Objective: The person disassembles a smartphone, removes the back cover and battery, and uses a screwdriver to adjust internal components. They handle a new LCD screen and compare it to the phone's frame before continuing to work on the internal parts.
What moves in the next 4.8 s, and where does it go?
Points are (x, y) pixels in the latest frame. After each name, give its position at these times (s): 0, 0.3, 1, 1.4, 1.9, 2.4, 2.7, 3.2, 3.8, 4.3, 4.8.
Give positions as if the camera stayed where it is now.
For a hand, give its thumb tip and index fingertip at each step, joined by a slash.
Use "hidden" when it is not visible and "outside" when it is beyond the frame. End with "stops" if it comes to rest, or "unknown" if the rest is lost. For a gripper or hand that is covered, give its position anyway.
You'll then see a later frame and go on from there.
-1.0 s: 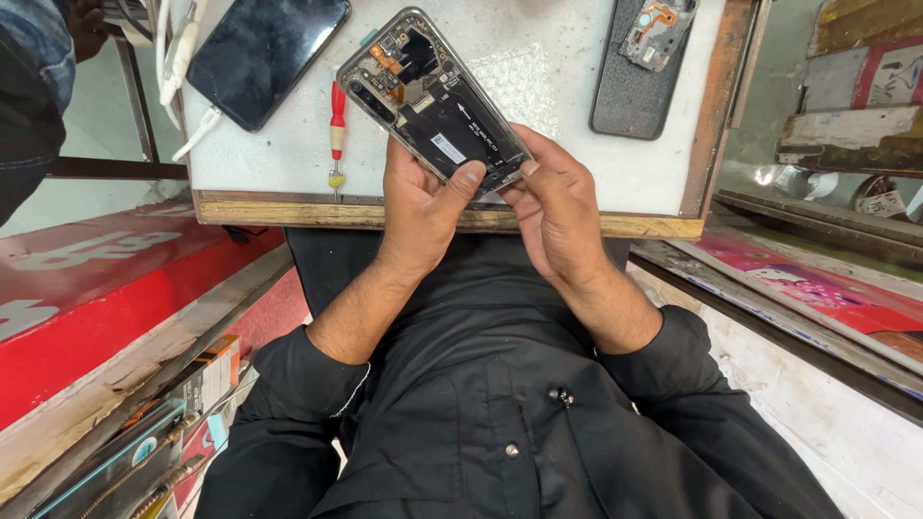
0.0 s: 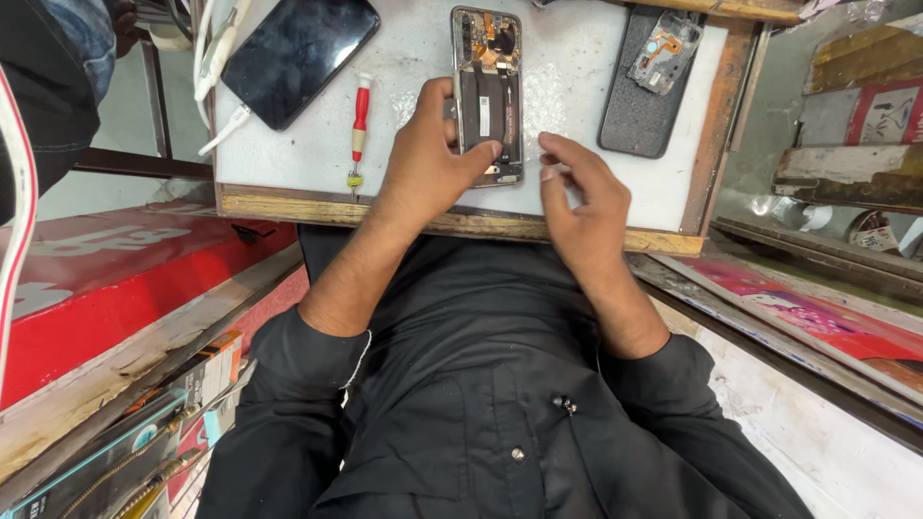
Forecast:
red precision screwdriver: (359, 133) (359, 133) (488, 113) (503, 118) (503, 122) hidden hidden hidden hidden hidden (462, 128)
left hand: (494, 143)/(463, 84) (409, 136)/(375, 105) (499, 141)/(441, 40) (510, 141)/(482, 59) (513, 146)/(494, 71) (534, 168)/(578, 144) (536, 155)/(570, 121) (533, 168)/(570, 137) (548, 174)/(594, 150) (554, 182)/(593, 160) (466, 140)/(458, 89)
right hand: (548, 169)/(548, 136) (517, 192)/(521, 145) (517, 169)/(526, 125) (513, 175)/(525, 130) (514, 175)/(523, 134) (519, 176)/(532, 138) (518, 176)/(531, 149) (524, 175)/(530, 137) (528, 172)/(539, 130) (528, 169)/(542, 130) (521, 171)/(531, 130)

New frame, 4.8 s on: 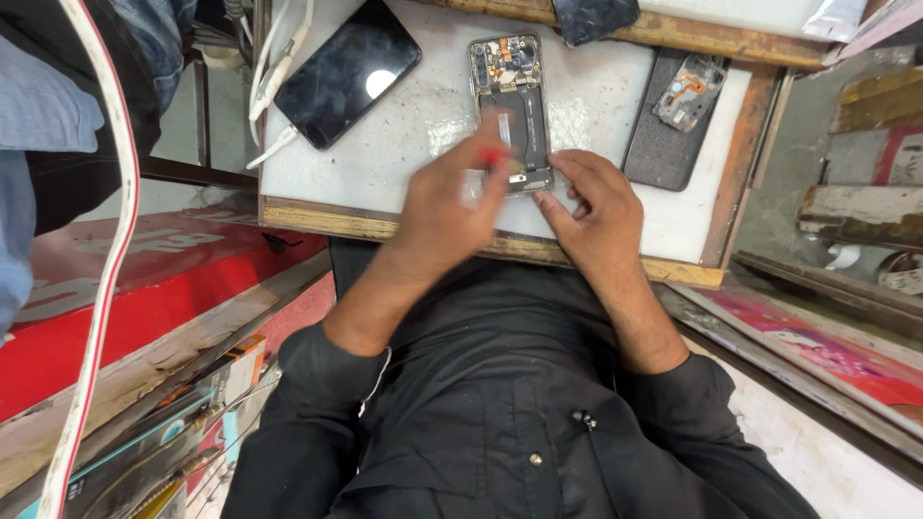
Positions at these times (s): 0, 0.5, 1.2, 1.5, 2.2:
red precision screwdriver: (493, 157) (347, 165) (411, 165) (436, 158) (451, 158)
left hand: (496, 167)/(491, 120) (368, 168)/(298, 132) (429, 169)/(364, 120) (458, 163)/(401, 104) (473, 164)/(420, 102)
right hand: (545, 198)/(557, 161) (561, 187)/(563, 165) (559, 189)/(557, 168) (558, 194)/(552, 176) (554, 195)/(546, 176)

